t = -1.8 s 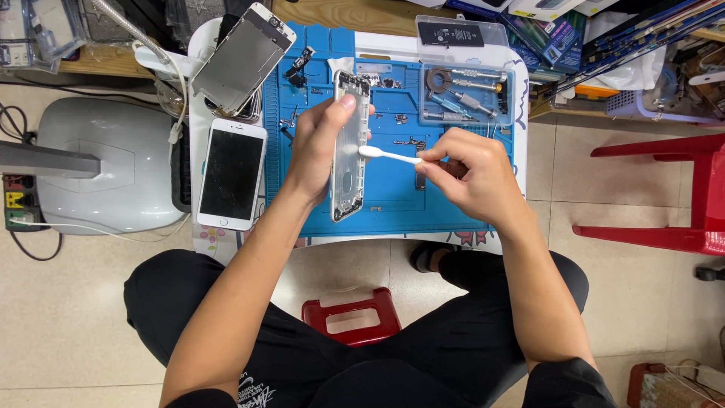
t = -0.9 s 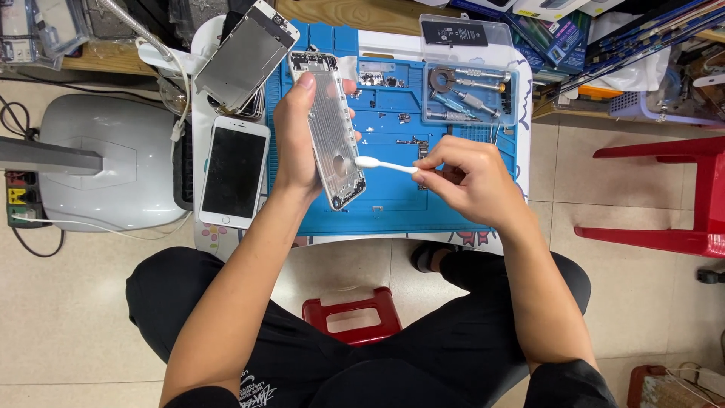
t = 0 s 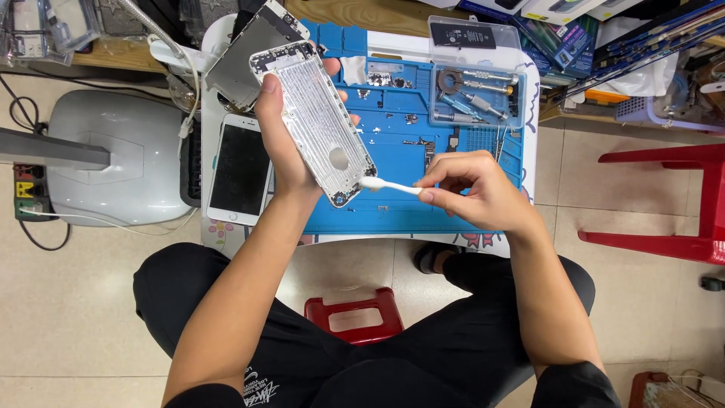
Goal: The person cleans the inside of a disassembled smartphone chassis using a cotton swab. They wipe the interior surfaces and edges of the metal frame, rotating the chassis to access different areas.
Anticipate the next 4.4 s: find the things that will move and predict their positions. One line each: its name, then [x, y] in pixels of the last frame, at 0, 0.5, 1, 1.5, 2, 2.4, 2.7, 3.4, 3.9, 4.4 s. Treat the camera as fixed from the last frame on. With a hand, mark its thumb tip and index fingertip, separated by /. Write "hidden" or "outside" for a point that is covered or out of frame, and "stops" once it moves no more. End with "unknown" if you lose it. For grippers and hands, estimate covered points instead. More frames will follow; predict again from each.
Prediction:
silver smartphone chassis: [314, 122] [328, 129] [320, 125] [315, 125] [317, 122] [333, 115] [397, 120] [399, 112] [400, 108] [395, 115]
white toothbrush-like cleaning brush: [410, 190] [413, 194] [425, 176] [410, 191] [373, 235] [447, 134] [468, 118] [512, 115] [409, 141] [389, 157]
left hand: [266, 82]/[314, 56] [292, 101]/[331, 51] [278, 96]/[317, 49] [270, 98]/[305, 49] [282, 103]/[268, 58] [306, 97]/[286, 49] [365, 112]/[365, 63] [342, 89]/[382, 94] [332, 94]/[373, 102] [330, 93]/[365, 105]
right hand: [419, 196]/[416, 196] [423, 199]/[419, 198] [434, 182]/[432, 181] [418, 196]/[418, 196] [382, 237]/[377, 237] [430, 165]/[411, 169] [434, 143]/[446, 157] [515, 135]/[512, 116] [431, 144]/[422, 144] [404, 160]/[401, 161]

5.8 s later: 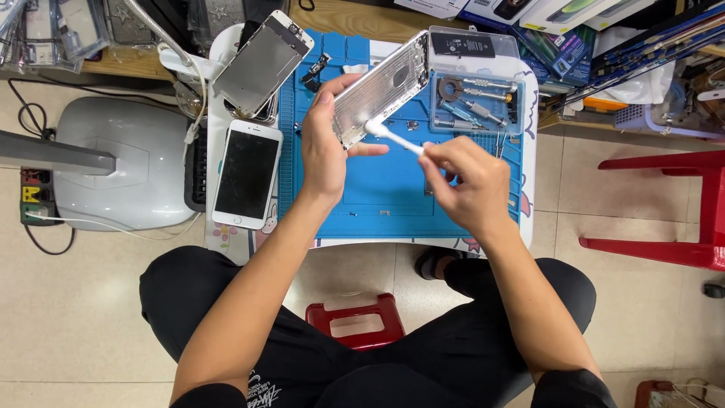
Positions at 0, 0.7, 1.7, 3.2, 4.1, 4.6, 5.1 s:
silver smartphone chassis: [378, 91] [380, 94] [373, 94] [388, 104] [412, 128] stops
white toothbrush-like cleaning brush: [410, 145] [426, 134] [450, 116] [433, 142] [416, 160] [423, 156] [416, 162]
left hand: [328, 96]/[363, 79] [323, 103]/[359, 83] [310, 99]/[348, 82] [329, 110]/[366, 95] [356, 119]/[393, 114] [362, 113]/[399, 113] [350, 100]/[391, 104]
right hand: [422, 156]/[422, 157] [438, 142]/[438, 143] [463, 129]/[463, 126] [443, 146]/[442, 149] [435, 159]/[424, 159] [445, 151]/[439, 151] [434, 154]/[433, 160]

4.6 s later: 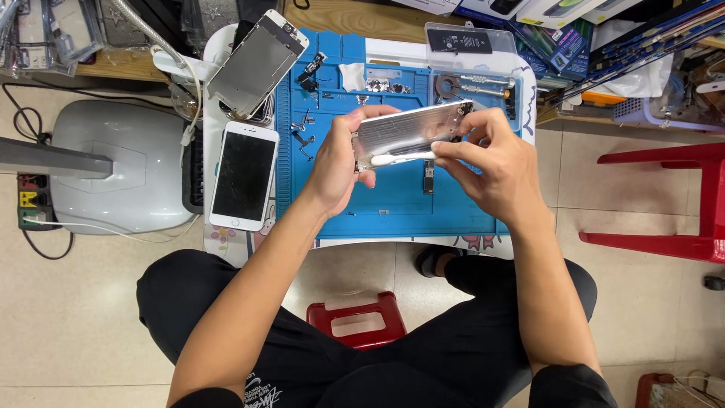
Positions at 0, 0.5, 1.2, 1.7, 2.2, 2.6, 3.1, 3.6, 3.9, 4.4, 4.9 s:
silver smartphone chassis: [412, 134] [407, 131] [409, 134] [410, 138] [401, 132] [398, 124] [394, 123] [401, 126] [406, 135] [408, 144] [410, 156]
white toothbrush-like cleaning brush: [420, 155] [413, 161] [412, 161] [412, 162] [432, 154] [452, 141] [473, 137] [442, 147] [401, 163] [404, 161] [408, 154]
left hand: [358, 113]/[396, 112] [346, 100]/[387, 103] [350, 107]/[391, 110] [354, 109]/[393, 114] [345, 103]/[385, 106] [335, 94]/[377, 99] [333, 95]/[378, 101] [343, 96]/[381, 100] [350, 107]/[386, 111] [358, 110]/[392, 115] [353, 105]/[407, 116]
right hand: [443, 150]/[437, 150] [432, 153]/[431, 159] [432, 156]/[429, 155] [431, 158]/[429, 158] [452, 148]/[448, 150] [474, 136]/[472, 135] [487, 139]/[490, 131] [461, 144]/[460, 144] [417, 160]/[416, 163] [425, 157]/[422, 158] [424, 149]/[421, 150]

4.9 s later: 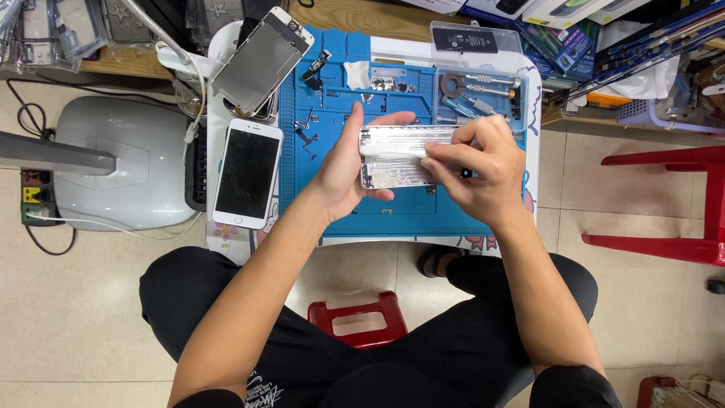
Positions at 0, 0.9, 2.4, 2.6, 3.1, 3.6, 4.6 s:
silver smartphone chassis: [415, 155] [397, 97] [356, 101] [367, 106] [356, 103] [354, 105] [374, 116]
white toothbrush-like cleaning brush: [412, 153] [438, 128] [417, 162] [404, 173] [416, 166] [406, 170] [403, 179]
left hand: [357, 103]/[412, 115] [329, 95]/[369, 78] [315, 75]/[393, 74] [330, 81]/[402, 86] [312, 76]/[390, 76] [314, 76]/[386, 79] [334, 94]/[402, 96]
right hand: [429, 149]/[426, 149] [452, 136]/[456, 129] [425, 163]/[434, 163] [413, 172]/[424, 175] [424, 167]/[433, 165] [412, 175]/[423, 171] [414, 176]/[416, 173]

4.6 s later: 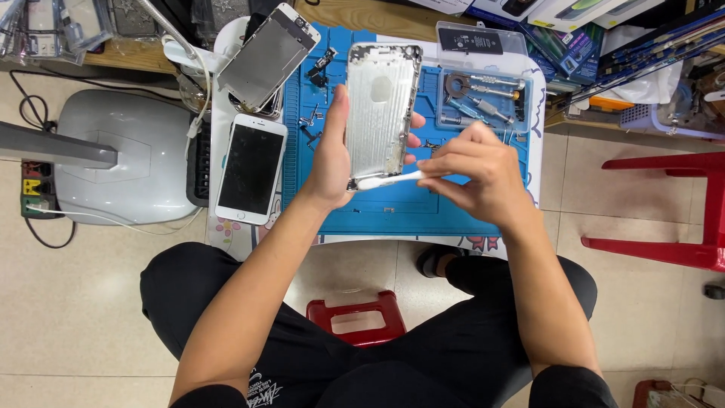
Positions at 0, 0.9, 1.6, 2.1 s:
silver smartphone chassis: [379, 113] [355, 108] [392, 139] [406, 156]
white toothbrush-like cleaning brush: [407, 177] [426, 162] [435, 141] [452, 117]
left hand: [341, 90]/[408, 94] [313, 82]/[373, 78] [362, 104]/[413, 115] [387, 113]/[443, 143]
right hand: [418, 174]/[421, 172] [436, 155]/[440, 157] [445, 139]/[449, 138] [460, 124]/[476, 135]

